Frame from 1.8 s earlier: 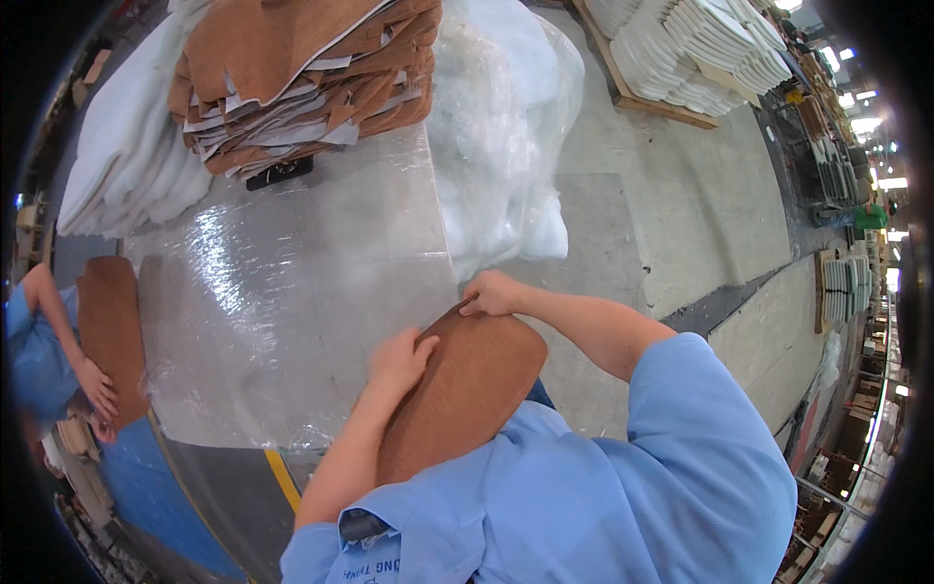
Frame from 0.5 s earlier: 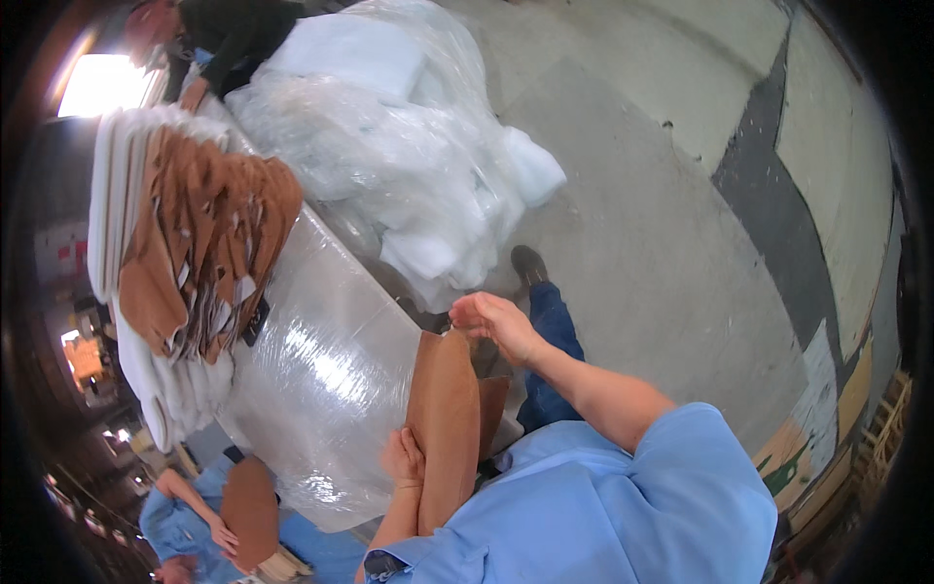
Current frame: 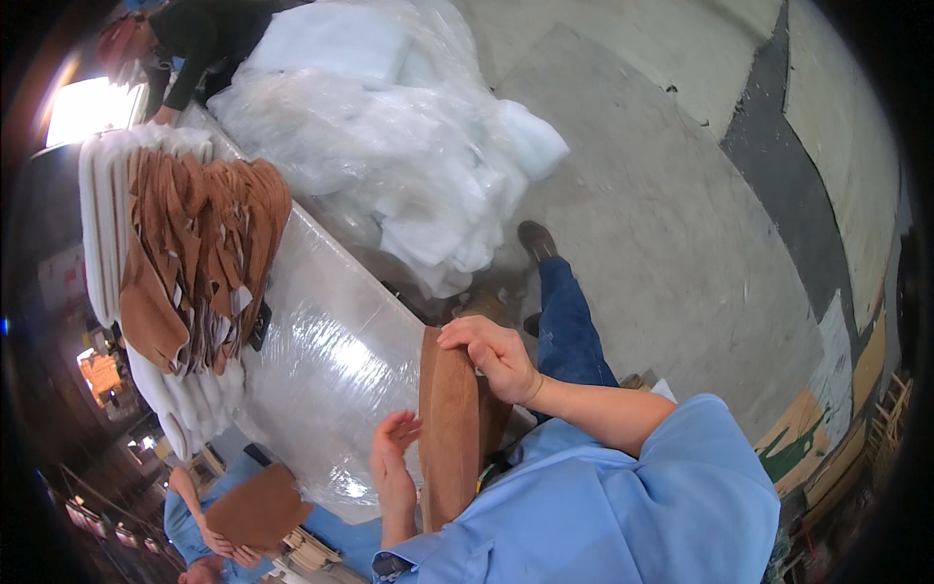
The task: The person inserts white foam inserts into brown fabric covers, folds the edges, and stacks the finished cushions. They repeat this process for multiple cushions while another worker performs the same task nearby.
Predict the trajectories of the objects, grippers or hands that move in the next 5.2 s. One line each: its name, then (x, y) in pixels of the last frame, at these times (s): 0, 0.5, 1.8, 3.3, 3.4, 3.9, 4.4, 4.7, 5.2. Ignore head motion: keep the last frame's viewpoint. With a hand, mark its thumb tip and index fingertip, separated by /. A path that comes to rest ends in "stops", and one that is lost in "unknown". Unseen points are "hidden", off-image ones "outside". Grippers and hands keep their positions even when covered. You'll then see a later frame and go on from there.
brown fabric-covered cushion: (451, 423) (449, 408) (456, 399) (449, 420) (415, 448) (436, 478) (318, 441) (367, 454) (430, 456)
left hand: (405, 438)/(401, 413) (476, 442)/(421, 383) (459, 440)/(420, 384) (455, 436)/(423, 376) (442, 441)/(422, 395) (492, 490)/(498, 479) (297, 448)/(301, 407) (270, 374)/(296, 339) (417, 384)/(428, 367)
right hand: (472, 342)/(449, 345) (431, 342)/(430, 353) (476, 290)/(467, 302) (453, 312)/(465, 321) (427, 310)/(443, 313) (459, 464)/(419, 460) (379, 496)/(336, 449) (390, 492)/(369, 459) (446, 394)/(448, 381)

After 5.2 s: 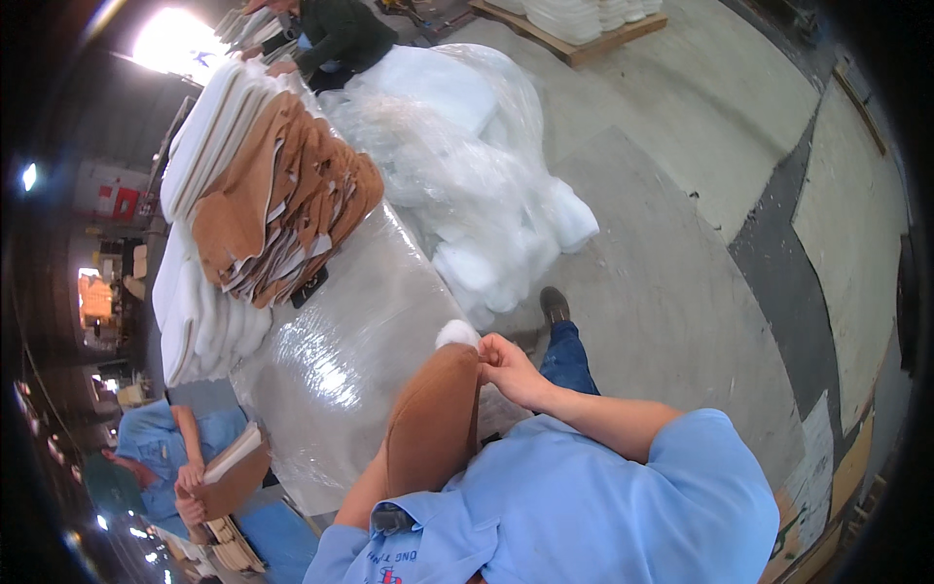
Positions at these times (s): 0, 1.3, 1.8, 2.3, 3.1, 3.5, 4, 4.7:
brown fabric-covered cushion: (435, 426) (440, 400) (474, 396) (499, 393) (527, 388) (538, 387) (543, 395) (491, 403)
left hand: (442, 362)/(452, 355) (479, 337)/(468, 328) (522, 331)/(511, 333) (516, 320)/(510, 328) (525, 308)/(524, 318) (520, 304)/(520, 313) (527, 317)/(519, 322) (491, 325)/(488, 310)
right hand: (470, 365)/(474, 355) (487, 348)/(491, 354) (520, 338)/(510, 339) (524, 324)/(513, 332) (530, 303)/(518, 316) (521, 326)/(515, 331) (508, 330)/(505, 335) (505, 327)/(504, 337)

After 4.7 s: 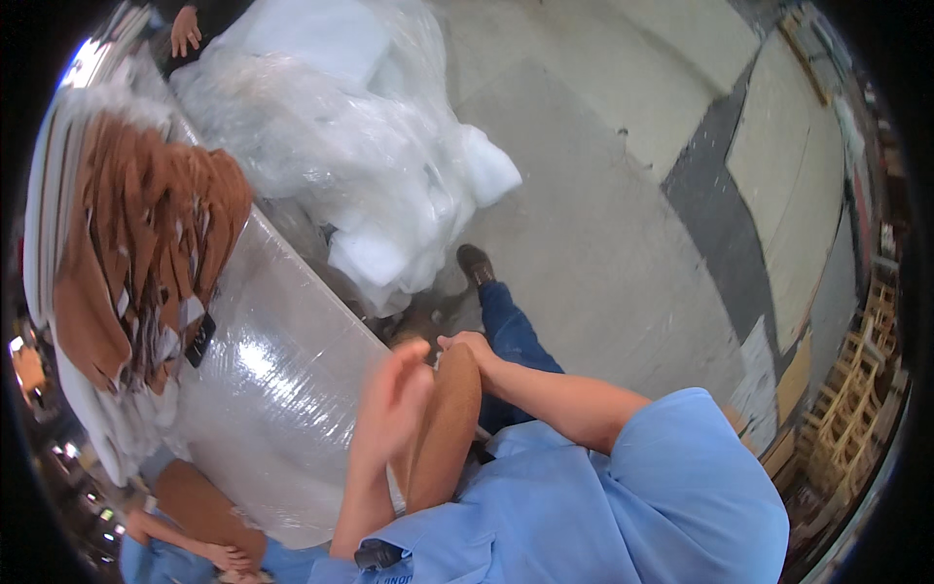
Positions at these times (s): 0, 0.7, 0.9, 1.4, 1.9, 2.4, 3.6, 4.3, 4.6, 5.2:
brown fabric-covered cushion: (442, 428) (446, 416) (443, 417) (444, 437) (452, 450) (451, 451) (447, 448) (444, 445) (446, 449) (374, 483)
left hand: (434, 380)/(421, 349) (475, 450)/(438, 376) (474, 453)/(436, 381) (443, 422)/(443, 387) (413, 495)/(392, 479) (407, 474)/(382, 466) (379, 451)/(389, 457) (387, 471)/(395, 474) (382, 484)/(382, 479) (329, 547)/(347, 527)
right hand: (436, 336)/(438, 349) (480, 309)/(467, 325) (485, 324)/(458, 340) (453, 337)/(448, 358) (443, 381)/(459, 362) (410, 383)/(420, 369) (386, 385)/(395, 372) (399, 368)/(408, 355) (397, 361)/(399, 341) (382, 405)/(394, 370)

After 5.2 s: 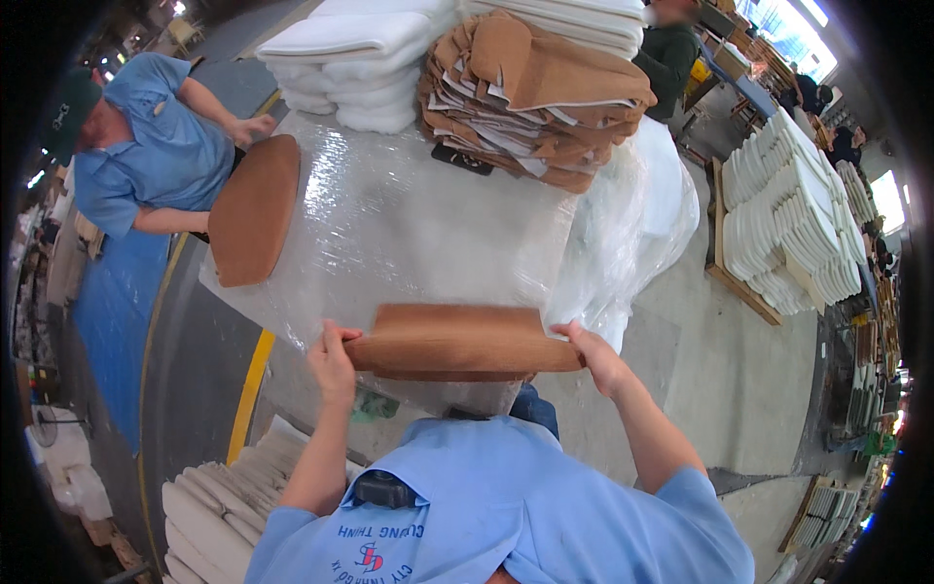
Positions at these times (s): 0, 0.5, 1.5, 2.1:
brown fabric-covered cushion: (461, 347) (450, 338) (483, 306) (483, 298)
left hand: (324, 321)/(352, 336) (341, 327)/(350, 328) (469, 283)/(467, 266) (452, 226)/(461, 222)
right hand: (566, 328)/(555, 330) (528, 362)/(535, 324) (515, 286)/(499, 272) (513, 234)/(498, 227)

